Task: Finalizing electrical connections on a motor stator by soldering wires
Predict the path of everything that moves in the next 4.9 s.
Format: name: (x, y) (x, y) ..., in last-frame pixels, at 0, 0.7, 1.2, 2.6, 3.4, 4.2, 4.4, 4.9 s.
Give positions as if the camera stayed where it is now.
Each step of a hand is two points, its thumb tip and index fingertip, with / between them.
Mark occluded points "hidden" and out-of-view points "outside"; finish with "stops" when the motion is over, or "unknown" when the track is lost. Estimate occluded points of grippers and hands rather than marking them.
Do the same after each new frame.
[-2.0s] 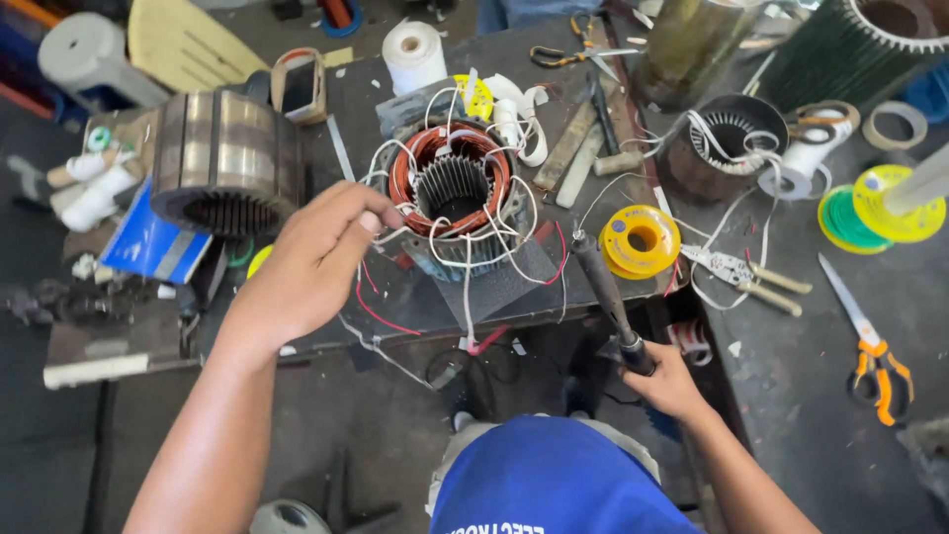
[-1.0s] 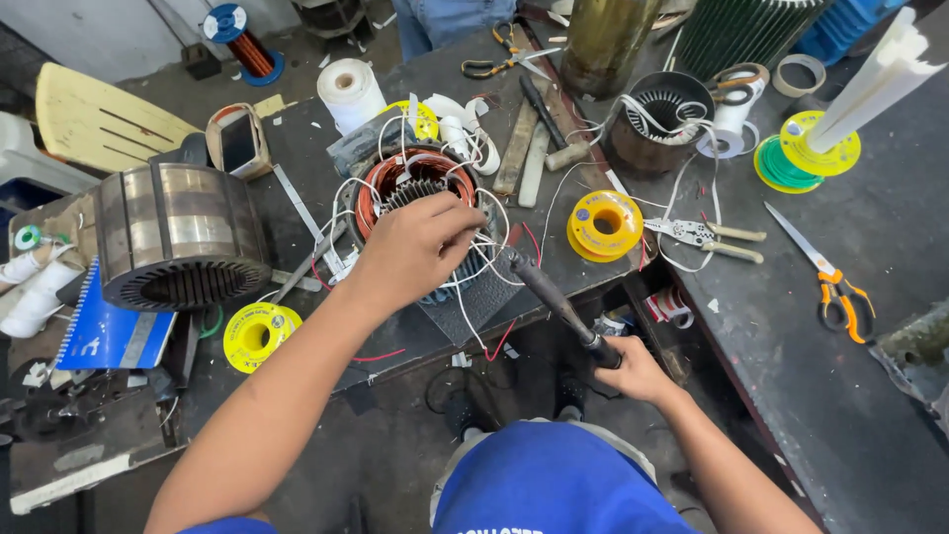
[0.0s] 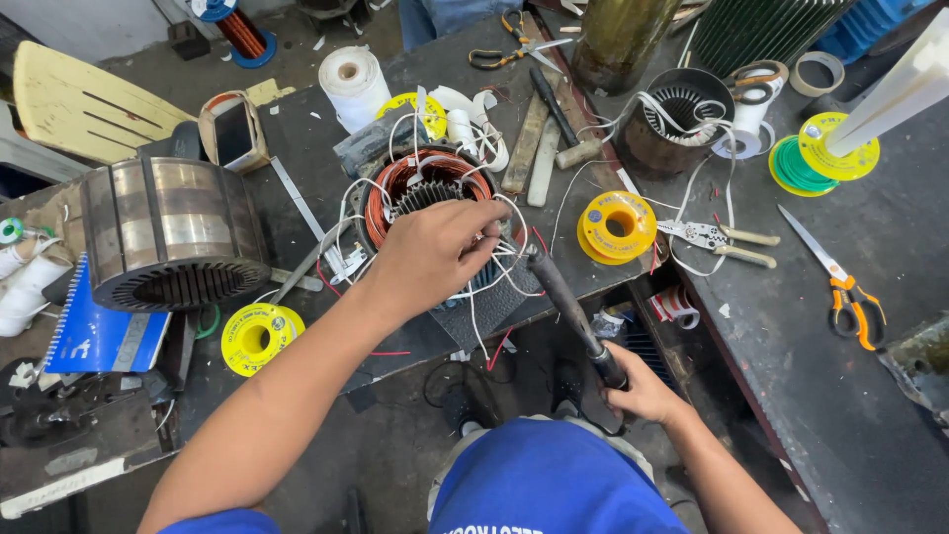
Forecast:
large soldering iron: (574, 316) (619, 310) (565, 304) stops
right hand: (600, 395)/(592, 376) (625, 364)/(635, 361) (594, 357)/(603, 354) (580, 342)/(596, 343) (583, 348)/(595, 345) stops

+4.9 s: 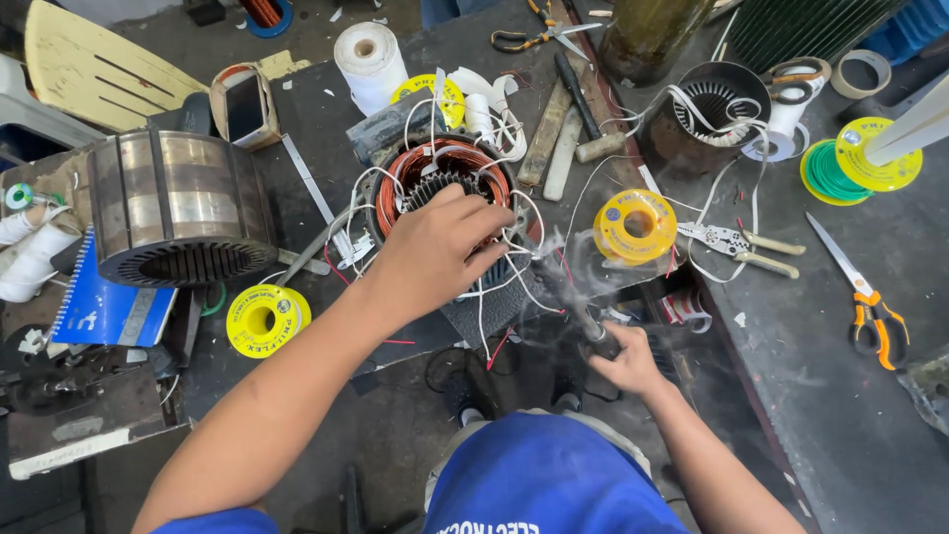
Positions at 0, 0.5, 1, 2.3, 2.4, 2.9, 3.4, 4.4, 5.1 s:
large soldering iron: (574, 303) (572, 304) (573, 303) (683, 302) (684, 287) (615, 294) (583, 310) (573, 305) (566, 306)
short piece of solder wire: (513, 245) (514, 246) (515, 246) (409, 355) (426, 374) (491, 352) (520, 280) (519, 262) (517, 262)
left hand: (501, 248)/(507, 225) (500, 242)/(511, 223) (499, 241)/(516, 213) (400, 381)/(425, 345) (419, 399)/(440, 376) (473, 359)/(481, 349) (500, 290)/(502, 284) (505, 272)/(504, 251) (508, 277)/(508, 258)
right hand: (590, 355)/(601, 350) (592, 356)/(604, 354) (590, 354)/(599, 353) (661, 367)/(665, 369) (664, 357)/(668, 359) (644, 354)/(649, 351) (605, 361)/(616, 347) (598, 353)/(610, 343) (587, 354)/(608, 347)

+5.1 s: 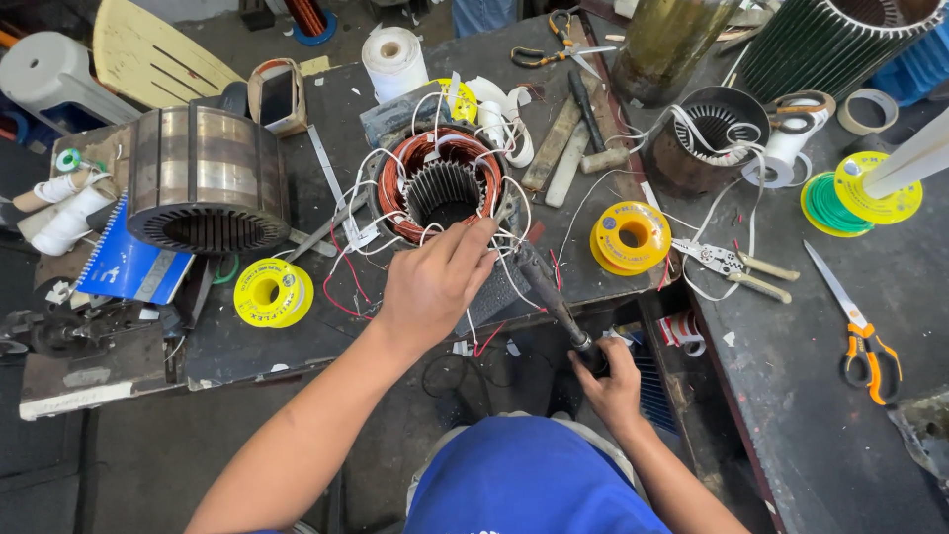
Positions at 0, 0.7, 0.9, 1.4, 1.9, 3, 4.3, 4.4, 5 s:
large soldering iron: (556, 306) (558, 303) (558, 304) (559, 305) (560, 305) (562, 306) (560, 313) (557, 312) (612, 317)
left hand: (490, 251)/(490, 232) (490, 248)/(496, 223) (496, 248)/(498, 222) (497, 246)/(502, 216) (495, 253)/(501, 222) (502, 246)/(511, 214) (470, 292)/(465, 269) (461, 288)/(464, 264) (472, 324)/(506, 289)
right hand: (572, 353)/(594, 349) (574, 354)/(596, 351) (574, 354)/(596, 351) (575, 355)/(596, 351) (574, 355)/(596, 349) (573, 355)/(596, 350) (566, 368)/(582, 353) (566, 370)/(584, 355) (607, 381)/(623, 375)

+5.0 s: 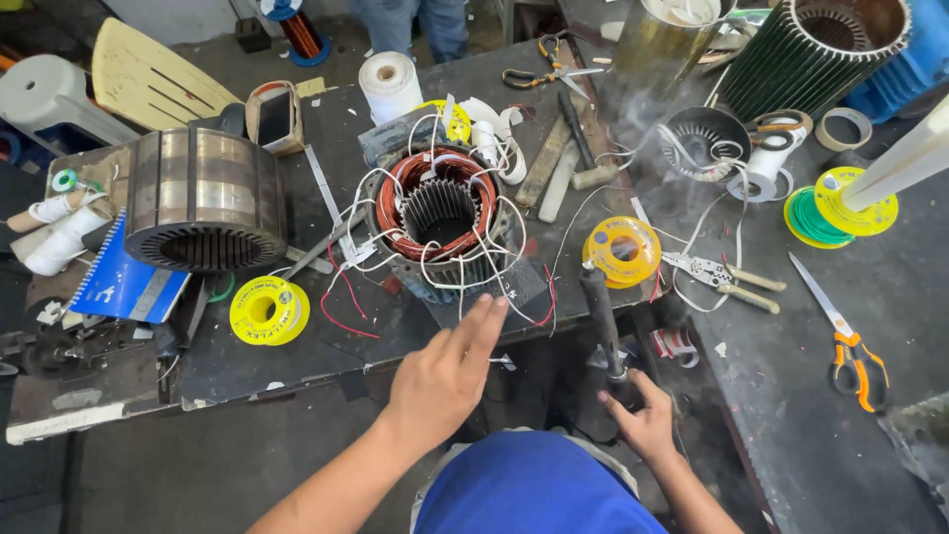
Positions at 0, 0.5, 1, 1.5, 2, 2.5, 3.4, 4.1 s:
large soldering iron: (605, 329) (618, 330) (614, 340) (590, 362) (616, 359) (588, 375) (591, 382) (583, 390)
short piece of solder wire: hidden (470, 406) (440, 389) (429, 362) (439, 368) (453, 371) (432, 383) (434, 398)
white lead wire with red end: (461, 304) (461, 304) (461, 304) (461, 304) (468, 330) (460, 350) (459, 355) (456, 375)
left hand: (467, 338)/(500, 303) (468, 435)/(491, 424) (441, 399)/(449, 415) (447, 362)/(462, 355) (475, 367)/(460, 351) (461, 372)/(478, 373) (452, 386)/(457, 398) (440, 405)/(463, 411)
right hand: (602, 393)/(617, 387) (604, 395)/(617, 389) (588, 403)/(598, 411) (617, 426)/(625, 409) (638, 438)/(641, 429) (608, 453)/(623, 447) (614, 457)/(621, 441) (609, 462)/(623, 458)

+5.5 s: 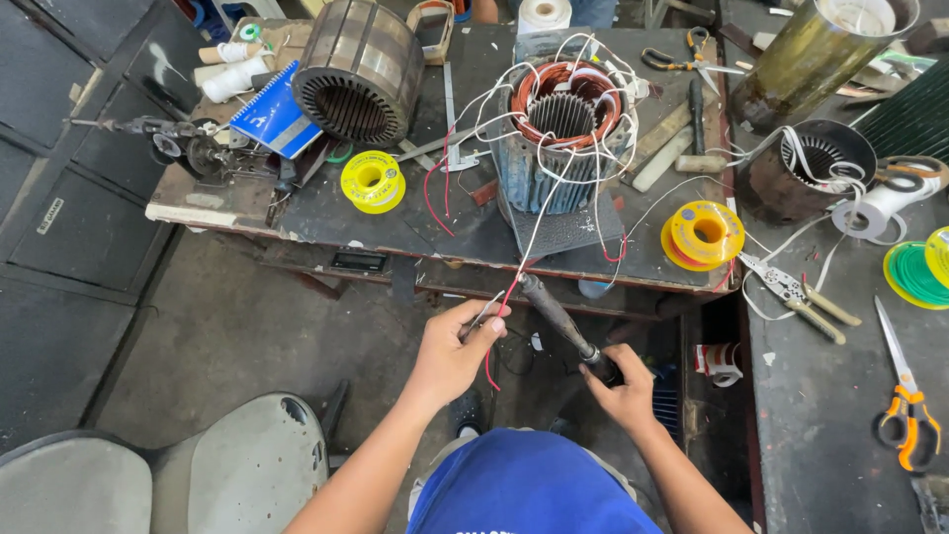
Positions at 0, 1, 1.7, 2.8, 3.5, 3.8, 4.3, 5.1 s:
short piece of solder wire: (485, 310) (473, 275) (472, 275) (474, 279) (471, 272) (468, 271) (455, 283) (464, 296)
left hand: (498, 320)/(506, 311) (469, 278)/(475, 259) (470, 277)/(471, 256) (472, 284)/(474, 263) (471, 275)/(470, 254) (474, 275)/(472, 252) (489, 303)/(484, 283) (493, 306)/(491, 300)

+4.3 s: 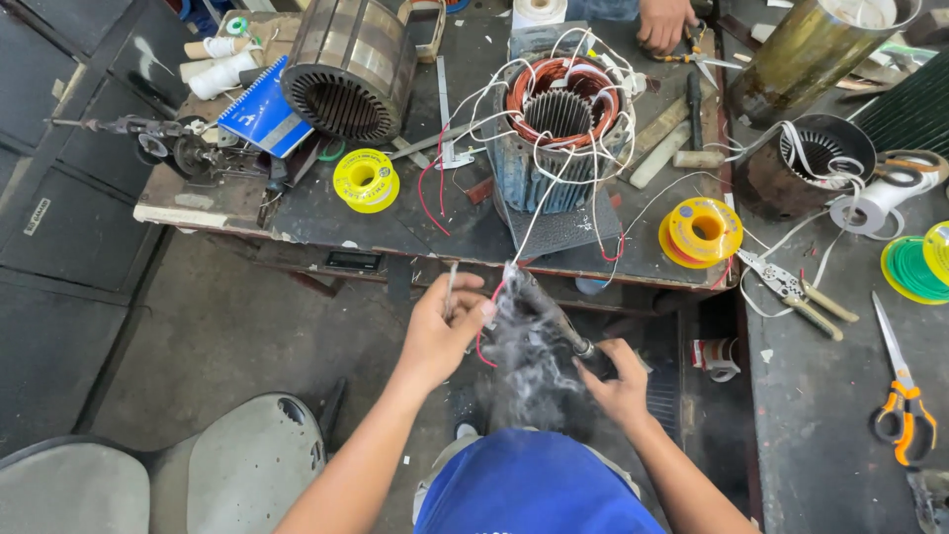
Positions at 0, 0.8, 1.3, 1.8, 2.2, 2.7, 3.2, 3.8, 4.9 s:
large soldering iron: (560, 319) (558, 324) (625, 333) (705, 354) (730, 361) (723, 343) (745, 353) (663, 336) (607, 332)
short piece of solder wire: (451, 288) (461, 301) (488, 346) (508, 379) (547, 351) (568, 350) (588, 273) (541, 357) (540, 358)
white lead wire with red end: (523, 242) (518, 246) (529, 247) (543, 244) stops
white lead wire with red end: (599, 240) (599, 240) (599, 240) (599, 240) (599, 240) (599, 240) (601, 239) (574, 276) (576, 263)
left hand: (486, 308)/(480, 287) (490, 311)/(488, 305) (505, 304)/(504, 298) (527, 406)/(529, 408) (568, 360)/(561, 373) (593, 371)/(594, 371) (621, 270)/(604, 250) (555, 359)/(560, 347) (555, 374)/(551, 333)
right hand: (578, 362)/(592, 350) (575, 363)/(593, 351) (633, 388)/(650, 384) (681, 403)/(700, 407) (694, 411)/(715, 413) (700, 397)/(722, 395) (728, 411)/(744, 414) (668, 395)/(680, 388) (635, 368)/(645, 360)

